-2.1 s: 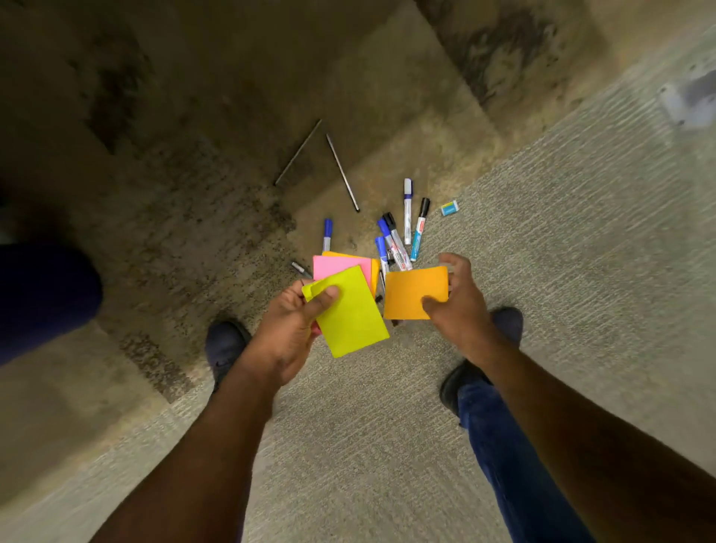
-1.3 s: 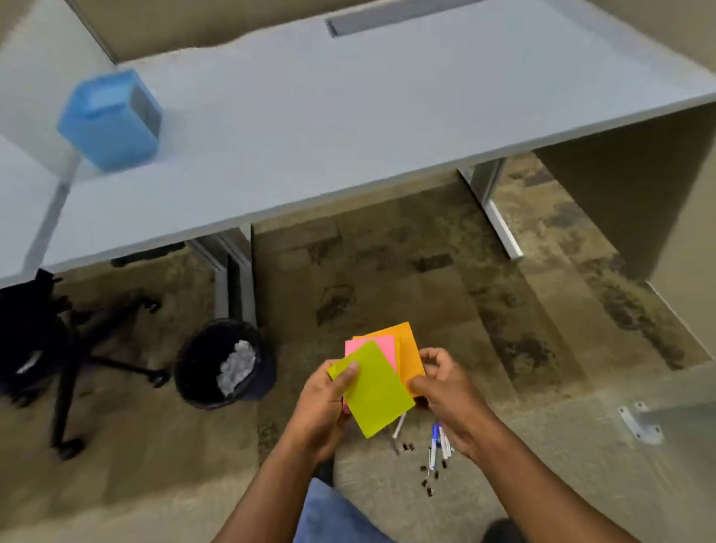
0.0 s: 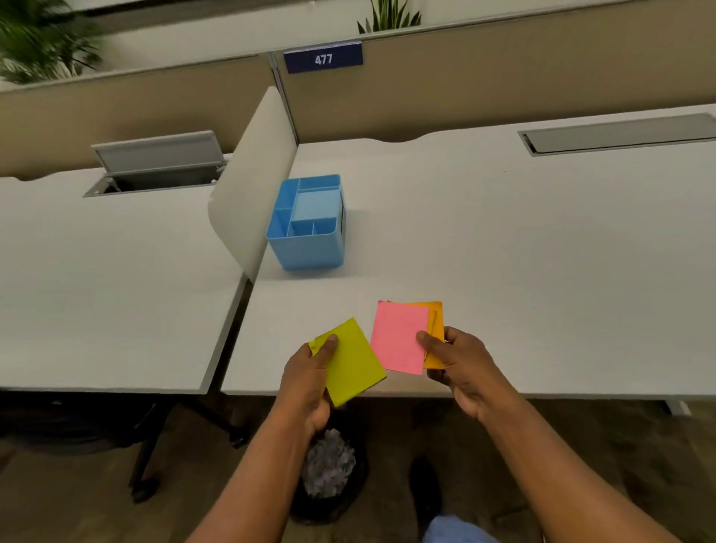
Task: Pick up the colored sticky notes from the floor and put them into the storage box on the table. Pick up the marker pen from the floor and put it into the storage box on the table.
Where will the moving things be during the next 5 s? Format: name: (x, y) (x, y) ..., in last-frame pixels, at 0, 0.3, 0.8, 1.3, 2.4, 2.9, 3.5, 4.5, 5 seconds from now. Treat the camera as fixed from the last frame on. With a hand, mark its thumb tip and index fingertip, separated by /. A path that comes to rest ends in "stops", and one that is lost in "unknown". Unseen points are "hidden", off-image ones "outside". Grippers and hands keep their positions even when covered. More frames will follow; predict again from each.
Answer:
yellow-green sticky note pad: (349, 362) (358, 324) (358, 296) (362, 307) (287, 169) (286, 195) (279, 180) (275, 193) (275, 193)
pink sticky note pad: (399, 337) (386, 304) (356, 272) (361, 299) hidden hidden hidden hidden hidden
orange sticky note pad: (430, 327) (402, 288) (356, 269) (361, 297) hidden hidden hidden hidden hidden
orange sticky note pad: (435, 329) (408, 300) (357, 274) (366, 304) (301, 190) (296, 207) (288, 187) stops
left hand: (336, 335)/(337, 336) (350, 302)/(351, 303) (345, 290)/(330, 264) (351, 312)/(351, 303) (311, 236)/(283, 223) (313, 235)/(284, 225) (312, 233)/(284, 222) (314, 289)/(292, 255) (402, 399)/(388, 345)
right hand: (418, 330)/(416, 333) (393, 296)/(394, 297) (370, 290)/(365, 290) (378, 314)/(375, 304) (296, 153)/(293, 148) (282, 172)/(288, 164) (267, 197)/(283, 188) (332, 285)/(354, 252) (440, 397)/(478, 360)

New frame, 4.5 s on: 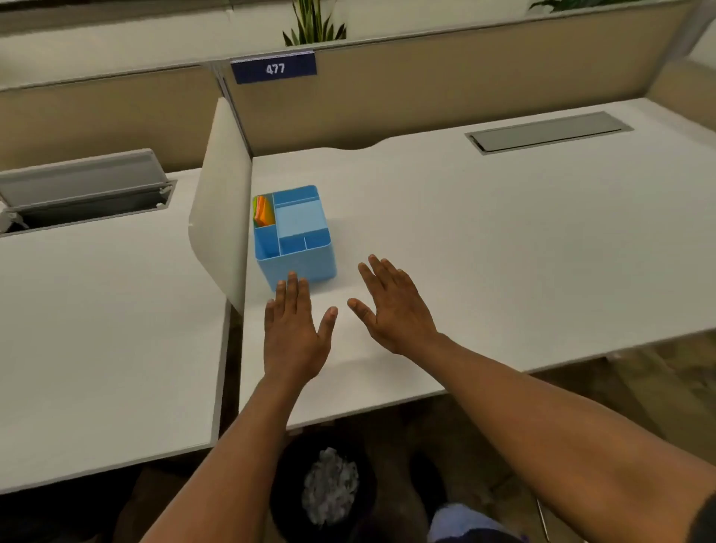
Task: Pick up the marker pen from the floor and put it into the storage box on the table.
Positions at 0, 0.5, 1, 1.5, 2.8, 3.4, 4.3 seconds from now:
left hand: (332, 308)/(300, 276) (454, 404)/(423, 352) outside outside outside outside outside
right hand: (353, 301)/(365, 264) (490, 394)/(510, 350) outside outside outside outside outside

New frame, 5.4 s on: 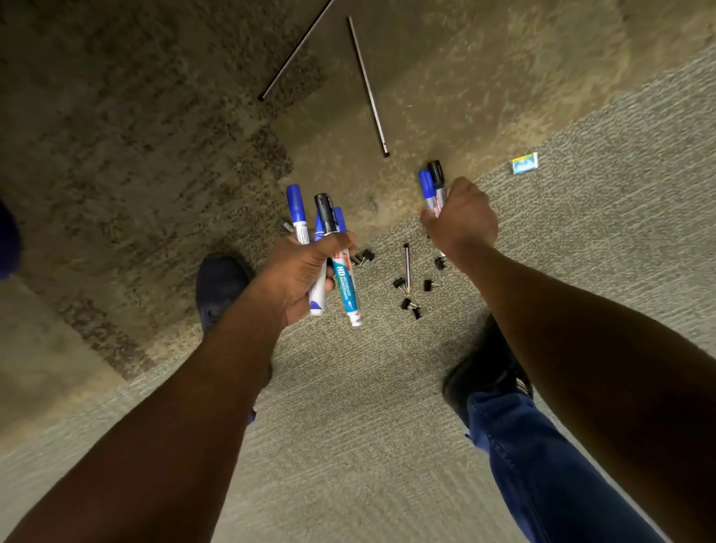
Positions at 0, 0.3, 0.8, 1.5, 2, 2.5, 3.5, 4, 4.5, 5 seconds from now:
blue-capped marker: (303, 238) (298, 223) hidden hidden hidden hidden hidden hidden hidden hidden
left hand: (353, 240)/(349, 242) (363, 225)/(360, 233) unknown

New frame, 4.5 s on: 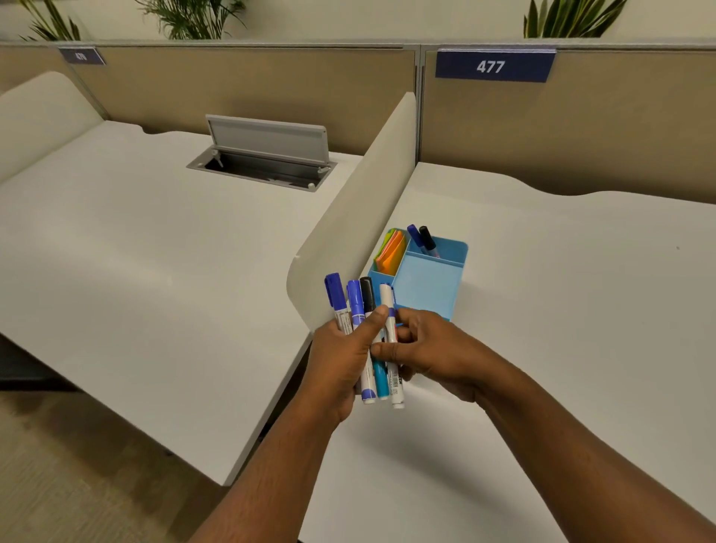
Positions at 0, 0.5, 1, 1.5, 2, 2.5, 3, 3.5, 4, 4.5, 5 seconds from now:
blue-capped marker: (343, 320) (325, 321) (338, 300) (404, 209) (439, 229) (422, 243) (413, 234) (418, 239) (418, 239) hidden hidden
blue-capped marker: (362, 343) (341, 329) (348, 305) (414, 214) (447, 233) (429, 244) (418, 238) (422, 243) (422, 243) hidden hidden
white marker with blue band: (393, 346) (467, 207) (464, 233) (476, 238) (476, 238) (476, 238) (429, 230) (433, 240) stops
black-capped teal marker: (376, 339) (456, 201) (452, 234) (474, 231) (474, 231) (474, 231) (424, 223) (424, 230) (424, 230) hidden hidden
left hand: (381, 308)/(369, 310) (350, 296)/(354, 304) (350, 278)/(355, 288) (417, 201)/(416, 200) (449, 222)/(444, 209) (408, 212)/(403, 202) (412, 229)/(407, 212) (407, 263)/(397, 242) (386, 393)/(374, 337) outside outside
right hand: (368, 345)/(370, 329) (444, 218)/(458, 205) (438, 246)/(463, 230) (421, 293)/(432, 268) (411, 311)/(411, 284) (448, 269)/(485, 241) (423, 229)/(430, 213) (436, 273)/(456, 246) (419, 412)/(458, 359) outside unknown

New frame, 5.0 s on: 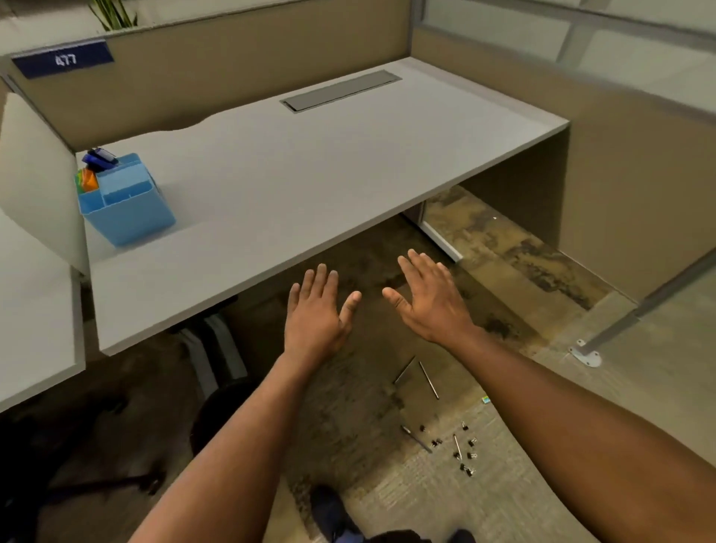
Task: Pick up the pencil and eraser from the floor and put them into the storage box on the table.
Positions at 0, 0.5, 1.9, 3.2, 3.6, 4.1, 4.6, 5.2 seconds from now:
long striped pencil: (404, 371) (404, 371) (404, 371) (414, 380) (423, 380) (401, 388) (400, 394) (415, 394)
long striped pencil: (428, 378) (428, 378) (428, 378) (428, 376) (423, 378) (402, 388) (401, 393) (416, 393)
short pencil: (458, 446) (458, 446) (458, 446) (429, 390) (423, 383) (402, 393) (401, 400) (416, 398)
grey pen: (417, 439) (417, 439) (417, 439) (417, 439) (417, 439) (417, 439) (418, 424) (492, 401)
left hand: (355, 292)/(331, 269) (441, 348)/(412, 327) (416, 428)/(415, 426) (418, 387)/(417, 390) (430, 384)/(428, 391) (405, 393)/(406, 393) (408, 395)/(406, 400) (422, 396)/(420, 401)
right hand: (388, 288)/(404, 256) (493, 342)/(503, 308) (469, 434)/(469, 439) (432, 393)/(437, 390) (431, 394)/(432, 396) (419, 430)/(421, 431) (418, 430)/(420, 431) (482, 403)/(493, 405)

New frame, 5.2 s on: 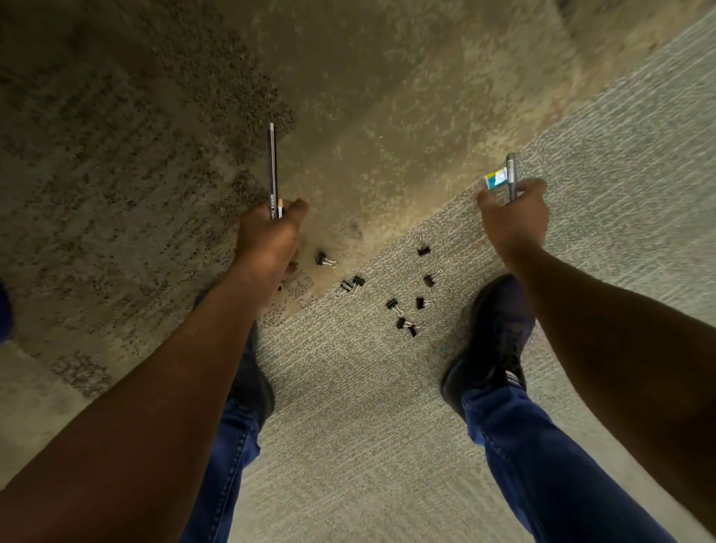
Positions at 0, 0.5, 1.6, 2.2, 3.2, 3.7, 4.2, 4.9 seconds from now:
long striped pencil: (273, 202) (329, 223) hidden hidden hidden hidden hidden hidden
long striped pencil: (275, 202) (310, 224) hidden hidden hidden hidden hidden hidden
eraser in blue sleeve: (497, 178) (498, 197) hidden hidden hidden hidden hidden hidden
left hand: (302, 200)/(291, 221) (335, 218)/(336, 237) unknown
right hand: (483, 189)/(511, 190) (477, 205)/(506, 202) unknown

